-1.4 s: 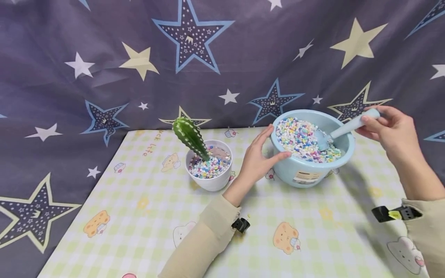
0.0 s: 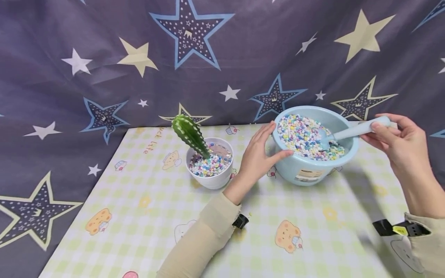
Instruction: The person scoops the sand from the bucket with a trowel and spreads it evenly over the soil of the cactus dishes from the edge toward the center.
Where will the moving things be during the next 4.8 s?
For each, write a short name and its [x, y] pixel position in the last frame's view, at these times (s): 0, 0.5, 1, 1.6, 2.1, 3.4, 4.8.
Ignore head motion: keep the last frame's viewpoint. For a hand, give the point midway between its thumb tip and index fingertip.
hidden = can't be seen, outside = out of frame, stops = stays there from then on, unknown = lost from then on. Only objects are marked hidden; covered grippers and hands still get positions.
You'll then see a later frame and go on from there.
light blue trowel: [346, 134] [346, 136] [347, 137] [351, 136] [346, 135] [350, 134] [353, 128]
right hand: [364, 121] [366, 124] [370, 126] [373, 127] [372, 129] [382, 130] [388, 123]

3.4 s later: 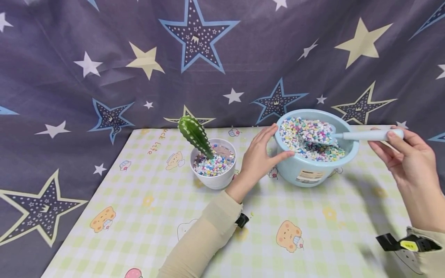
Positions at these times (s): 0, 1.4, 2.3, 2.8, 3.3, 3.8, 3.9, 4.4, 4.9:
light blue trowel: [350, 136] [353, 130] [342, 129] [330, 126] [315, 123] [303, 123] [300, 123] [285, 122] [272, 124]
right hand: [381, 133] [386, 125] [378, 123] [363, 120] [349, 117] [333, 114] [330, 114] [314, 111] [299, 111]

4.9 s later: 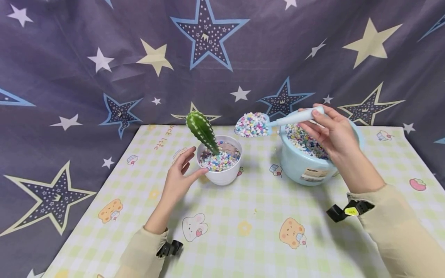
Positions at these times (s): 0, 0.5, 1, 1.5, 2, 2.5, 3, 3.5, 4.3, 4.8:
light blue trowel: [279, 122] [269, 125] [262, 128] [256, 131] [255, 132] [254, 133] [253, 135] [253, 136] [251, 138] [250, 139]
right hand: [306, 110] [295, 110] [286, 112] [279, 113] [276, 113] [275, 113] [273, 115] [272, 115] [270, 116] [269, 117]

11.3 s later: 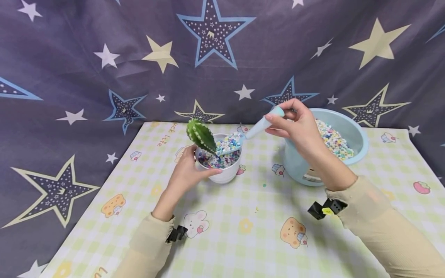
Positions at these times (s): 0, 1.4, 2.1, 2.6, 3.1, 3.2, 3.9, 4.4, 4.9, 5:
light blue trowel: [250, 134] [247, 138] [247, 137] [247, 137] [250, 136] [251, 136] [262, 134] [267, 130] [271, 129] [273, 129]
right hand: [266, 113] [261, 116] [259, 116] [258, 116] [260, 115] [261, 115] [271, 112] [276, 110] [284, 109] [287, 108]

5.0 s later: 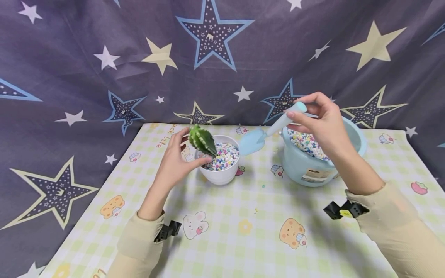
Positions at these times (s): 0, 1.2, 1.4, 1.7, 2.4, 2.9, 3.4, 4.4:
light blue trowel: [272, 130] [318, 118] [325, 117] [336, 118] [349, 121] [354, 123] [358, 127] [368, 129]
left hand: [195, 142] [202, 121] [204, 119] [205, 116] [223, 113] [245, 123] [259, 131] [276, 138]
right hand: [286, 109] [344, 102] [352, 102] [366, 103] [383, 106] [388, 110] [394, 113] [404, 113]

